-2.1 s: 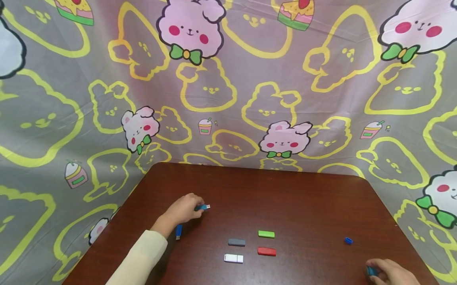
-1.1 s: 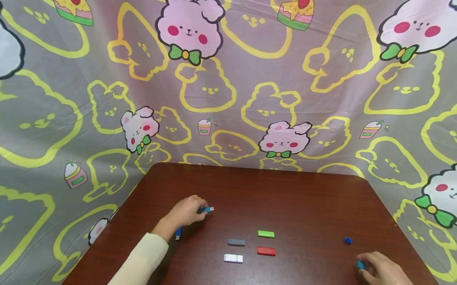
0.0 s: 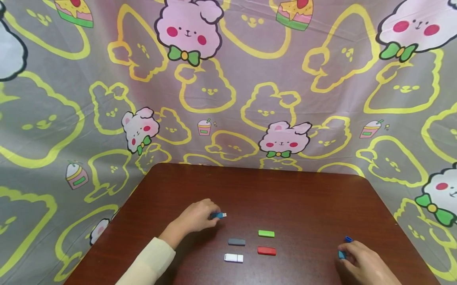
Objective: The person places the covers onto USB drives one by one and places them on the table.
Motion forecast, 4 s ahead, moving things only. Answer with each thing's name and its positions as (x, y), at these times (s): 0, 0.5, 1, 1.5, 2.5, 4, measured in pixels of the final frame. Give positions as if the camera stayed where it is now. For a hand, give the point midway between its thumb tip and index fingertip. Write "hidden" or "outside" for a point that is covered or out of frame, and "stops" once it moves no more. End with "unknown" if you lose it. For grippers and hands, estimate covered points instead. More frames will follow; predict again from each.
teal USB drive: (218, 215) (222, 217) (228, 219) (233, 223) (240, 228) (253, 233)
teal USB cap: (341, 254) (336, 252) (327, 248) (319, 246) (311, 243) (291, 240)
left hand: (218, 219) (221, 221) (227, 223) (232, 227) (240, 231) (252, 237)
right hand: (339, 257) (334, 255) (326, 251) (318, 248) (310, 248) (289, 242)

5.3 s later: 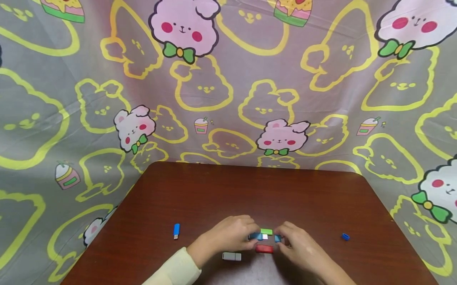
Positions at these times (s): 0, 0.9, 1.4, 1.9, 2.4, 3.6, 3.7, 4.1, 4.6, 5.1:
teal USB drive: (258, 236) (262, 238) (262, 238) (263, 238) (265, 236) (268, 238) (270, 238) (279, 239) (286, 242) (292, 244)
teal USB cap: (277, 238) (275, 240) (273, 240) (271, 239) (271, 237) (277, 240) (278, 240) (288, 241) (295, 244) (300, 246)
left hand: (257, 238) (262, 241) (263, 242) (263, 241) (264, 238) (267, 240) (266, 239) (256, 237) (247, 234) (232, 233)
right hand: (276, 241) (271, 244) (270, 244) (269, 244) (269, 241) (274, 244) (276, 244) (285, 246) (293, 248) (299, 250)

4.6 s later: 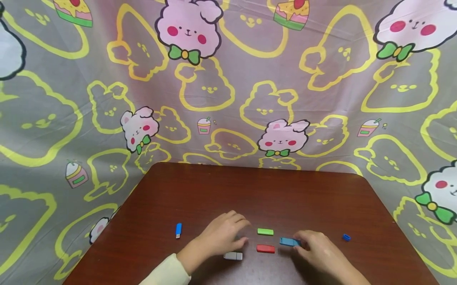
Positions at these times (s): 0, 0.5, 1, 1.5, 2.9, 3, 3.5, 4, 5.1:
blue USB drive: (179, 230) (179, 230) (179, 230) hidden (179, 231) (179, 231) (179, 231) (179, 231) (192, 227)
blue USB cap: (346, 237) (346, 237) (346, 237) (346, 237) (344, 237) (344, 237) (345, 236) (344, 235) (332, 230)
left hand: (248, 233) (234, 232) (216, 232) (202, 230) (182, 230) (182, 230) (180, 234) (179, 235) (192, 232)
right hand: (294, 247) (301, 249) (302, 249) (301, 248) (339, 238) (340, 238) (341, 237) (343, 239) (329, 233)

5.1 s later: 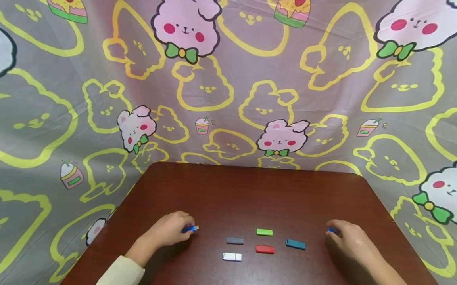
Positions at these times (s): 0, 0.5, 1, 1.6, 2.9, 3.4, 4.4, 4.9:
blue USB drive: (191, 229) (199, 229) (204, 230) (213, 230) (234, 234) (243, 236) (258, 238) (260, 239)
blue USB cap: (332, 230) (328, 233) (323, 233) (314, 235) (291, 238) (282, 238) (272, 240) (272, 240)
left hand: (191, 232) (199, 233) (205, 233) (214, 233) (235, 236) (243, 238) (257, 241) (261, 242)
right hand: (328, 233) (322, 236) (320, 236) (313, 237) (289, 239) (279, 241) (269, 245) (268, 245)

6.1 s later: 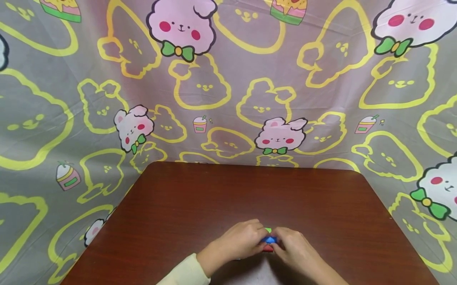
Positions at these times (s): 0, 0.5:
blue USB drive: (268, 240) (288, 248)
blue USB cap: (273, 240) (297, 249)
left hand: (265, 244) (254, 236)
right hand: (271, 245) (294, 252)

